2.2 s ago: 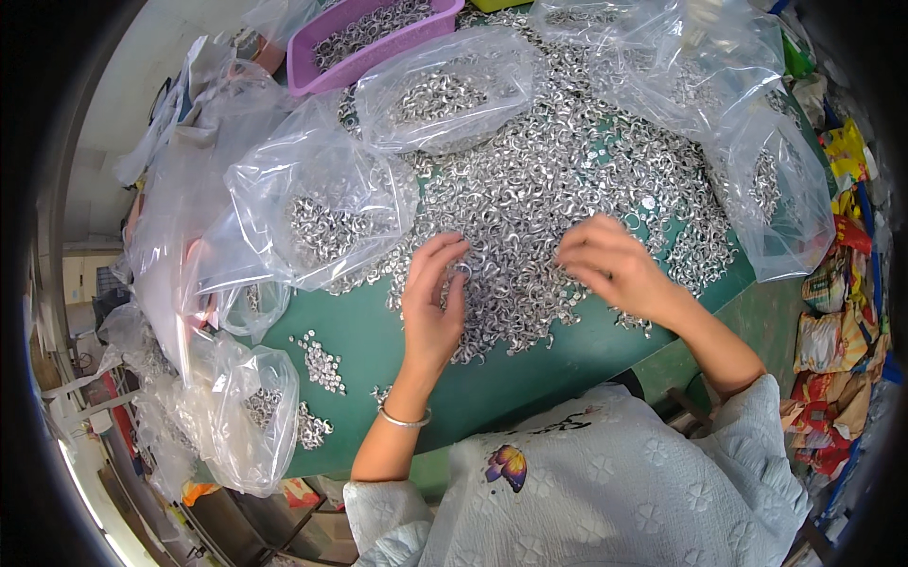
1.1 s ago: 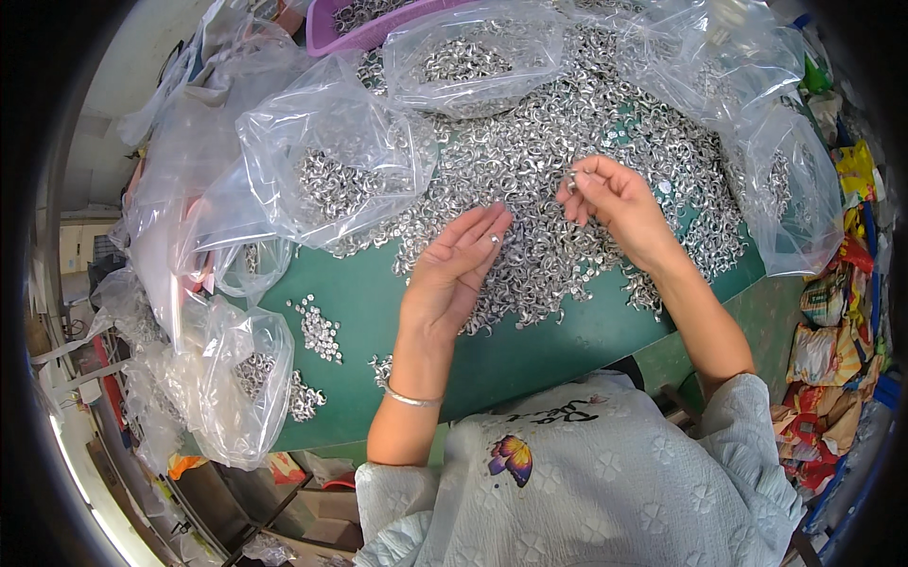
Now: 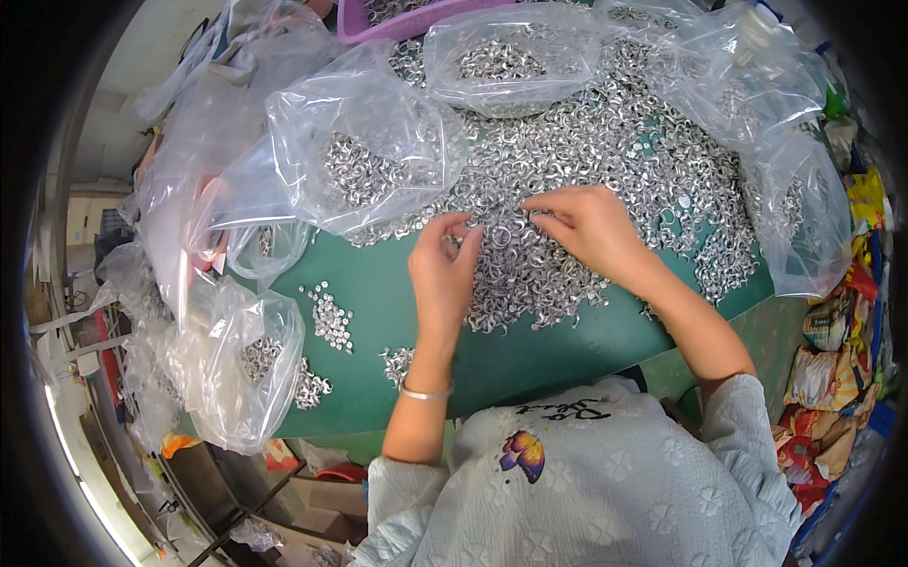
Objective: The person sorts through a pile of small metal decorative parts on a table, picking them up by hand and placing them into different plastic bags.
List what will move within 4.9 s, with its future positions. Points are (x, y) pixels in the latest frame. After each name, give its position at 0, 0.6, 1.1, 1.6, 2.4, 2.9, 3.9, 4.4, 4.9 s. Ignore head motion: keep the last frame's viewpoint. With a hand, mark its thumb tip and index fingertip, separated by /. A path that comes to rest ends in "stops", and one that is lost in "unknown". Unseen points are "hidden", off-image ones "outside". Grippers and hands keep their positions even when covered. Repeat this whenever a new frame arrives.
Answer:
handful of small silver metal parts: (457, 238) (464, 236) (471, 228) (478, 221) (509, 289) hidden hidden (523, 168) (523, 186)
small bunch of silver metal parts: hidden hidden (544, 192) (597, 172) (576, 217) hidden hidden hidden hidden
left hand: (478, 234)/(473, 224) (482, 233)/(479, 224) (466, 223)/(472, 220) (489, 214)/(490, 208) (516, 250)/(531, 232) (524, 253)/(530, 236) (534, 183)/(533, 164) (539, 163)/(532, 159) (523, 171)/(534, 171)
right hand: (541, 222)/(530, 211) (538, 221)/(538, 214) (538, 199)/(540, 200) (594, 145)/(580, 151) (575, 196)/(547, 188) (618, 192)/(586, 162) (593, 190)/(596, 173) (617, 206)/(622, 193) (623, 193)/(628, 185)

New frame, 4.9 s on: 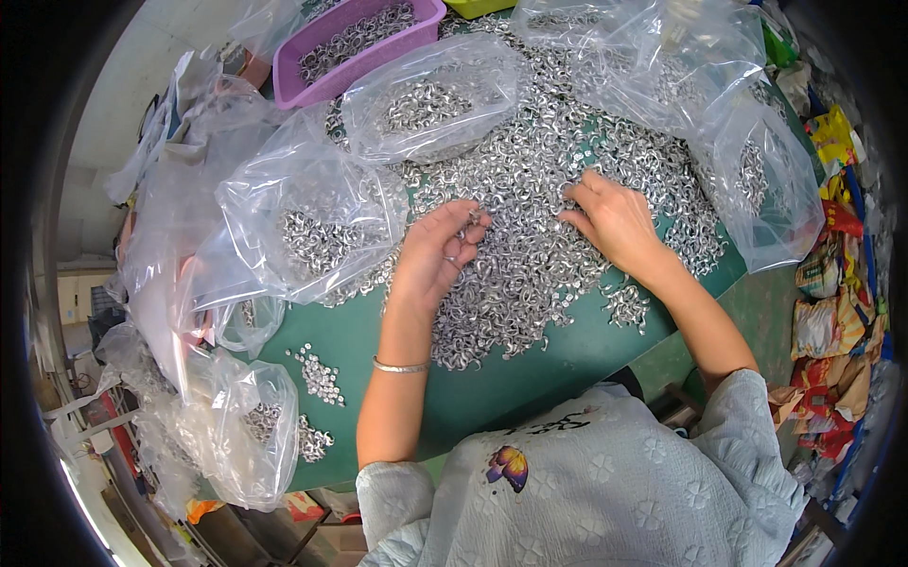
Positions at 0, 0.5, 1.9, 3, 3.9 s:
left hand: (465, 210)/(477, 206) (476, 234)/(482, 214) (492, 213)/(482, 208) (485, 217)/(492, 204) (468, 230)/(480, 209)
right hand: (571, 207)/(575, 197) (566, 214)/(568, 207) (579, 209)/(579, 205) (616, 193)/(609, 190) (587, 205)/(586, 187)

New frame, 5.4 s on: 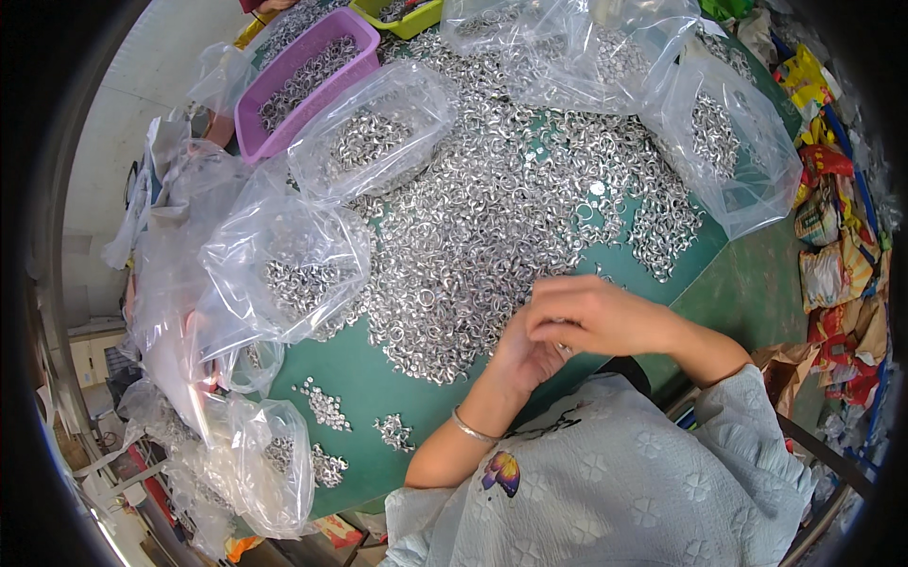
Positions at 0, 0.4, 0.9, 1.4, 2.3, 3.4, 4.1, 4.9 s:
handful of small silver metal parts: hidden (536, 339) hidden hidden hidden hidden hidden (499, 345)
left hand: (544, 285)/(571, 292) (523, 292)/(554, 308) (491, 288)/(486, 281) (520, 269)/(511, 261) (524, 264)/(511, 265) (500, 296)/(517, 306) (518, 314)/(534, 312) (524, 326)/(529, 322)
right hand: (538, 333)/(537, 331) (556, 273)/(542, 256) (534, 256)/(523, 235) (559, 230)/(555, 232) (585, 203)/(579, 224) (548, 268)/(549, 250) (562, 247)/(556, 255) (547, 256)/(551, 255)

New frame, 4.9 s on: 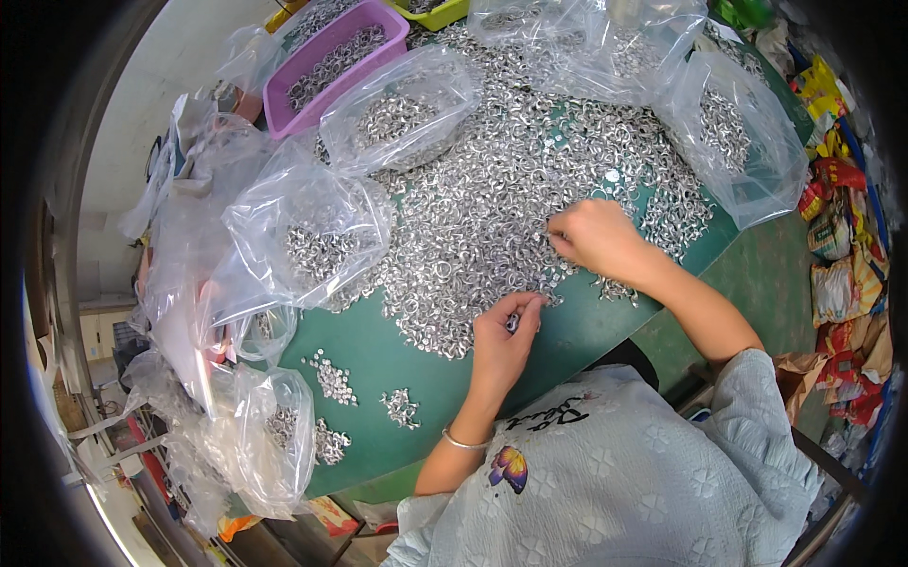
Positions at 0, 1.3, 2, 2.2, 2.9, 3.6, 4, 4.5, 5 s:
handful of small silver metal parts: (512, 322) (454, 321) (437, 285) (412, 319) (420, 297) (426, 279) (421, 309) (417, 310) hidden
small bunch of silver metal parts: hidden (544, 238) hidden hidden hidden hidden hidden (515, 258) (539, 231)
left hand: (538, 304)/(542, 301) (470, 295)/(468, 290) (449, 270)/(445, 268) (411, 288)/(419, 284) (456, 274)/(455, 260) (437, 267)/(441, 254) (396, 267)/(422, 292) (427, 278)/(444, 284) (456, 269)/(459, 257)
right hand: (562, 239)/(566, 238) (512, 244)/(508, 252) (491, 261)/(482, 246) (495, 251)/(491, 245) (494, 221)/(492, 215) (516, 266)/(500, 256) (512, 256)/(495, 249) (487, 265)/(485, 260) (521, 208)/(519, 223)

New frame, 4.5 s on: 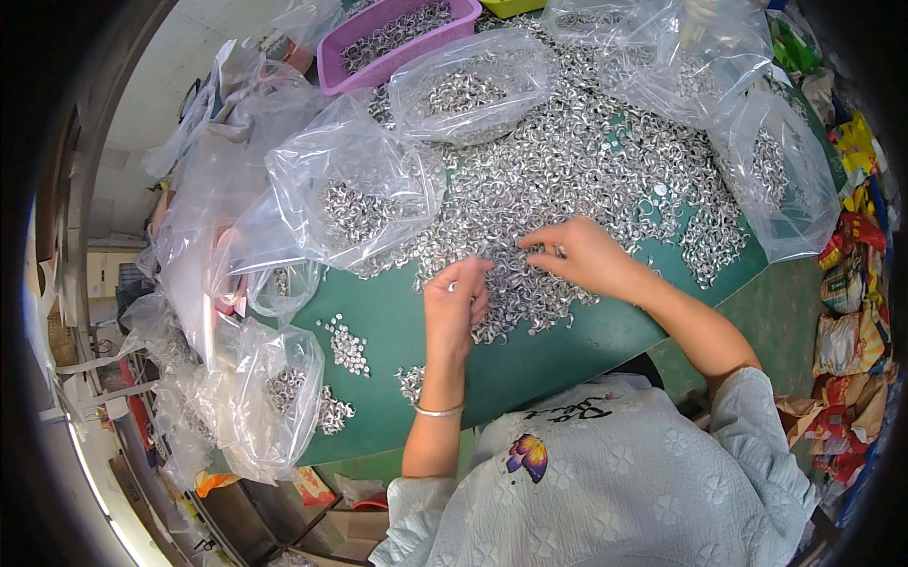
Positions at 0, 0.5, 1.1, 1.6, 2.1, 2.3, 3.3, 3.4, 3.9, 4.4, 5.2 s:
handful of small silver metal parts: (453, 288) hidden hidden hidden (471, 272) (455, 284) (430, 276) (436, 277) (440, 283) (448, 294) (462, 311)
small bunch of silver metal parts: (559, 251) (590, 229) hidden hidden hidden (544, 176) hidden hidden (536, 212) (539, 227) (544, 249)
left hand: (468, 257)/(484, 266) (497, 253)/(502, 242) (489, 248)/(491, 238) (493, 258)/(482, 260) (465, 240)/(476, 247) (445, 247)/(461, 249) (409, 239)/(427, 251) (415, 241)/(430, 250) (451, 255)/(466, 254) (445, 264)/(467, 268) (485, 288)/(495, 287)
right hand: (531, 254)/(529, 249) (576, 203)/(572, 217) (521, 203)/(522, 195) (526, 193)/(521, 187) (521, 189)/(517, 189) (529, 165)/(523, 171) (483, 216)/(481, 211) (482, 215)/(483, 212) (502, 200)/(501, 210) (509, 220)/(515, 221) (526, 262)/(524, 256)

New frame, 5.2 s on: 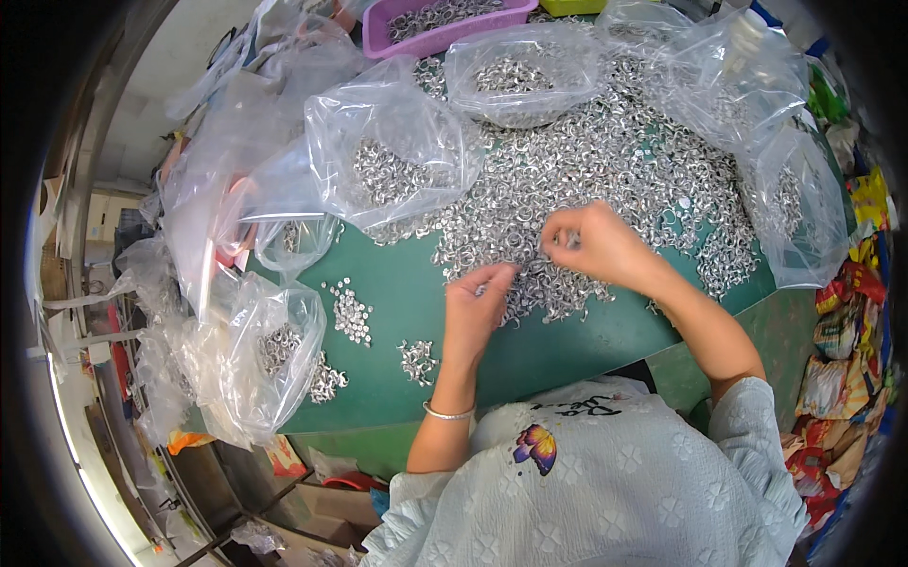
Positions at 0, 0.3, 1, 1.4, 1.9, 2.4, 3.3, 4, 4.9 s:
handful of small silver metal parts: (480, 289) (482, 290) (489, 293) (496, 293) (506, 293) (526, 299) (523, 299) (539, 277) (603, 267)
small bunch of silver metal parts: (572, 240) (560, 264) (605, 217) (614, 220) (627, 224) (622, 220) (614, 213) (587, 246) hidden
left hand: (507, 269)/(516, 270) (484, 278)/(486, 275) (507, 280)/(504, 269) (540, 272)/(538, 258) (514, 263)/(520, 264) (529, 257)/(551, 269) (522, 263)/(542, 268) (515, 252)/(534, 227) (604, 226)/(617, 231)
right hand: (553, 249)/(551, 243) (537, 273)/(529, 260) (581, 215)/(585, 211) (556, 259)/(558, 247) (626, 191)/(604, 200) (569, 227)/(574, 223) (592, 192)/(591, 206) (592, 210)/(578, 221) (690, 274)/(693, 251)

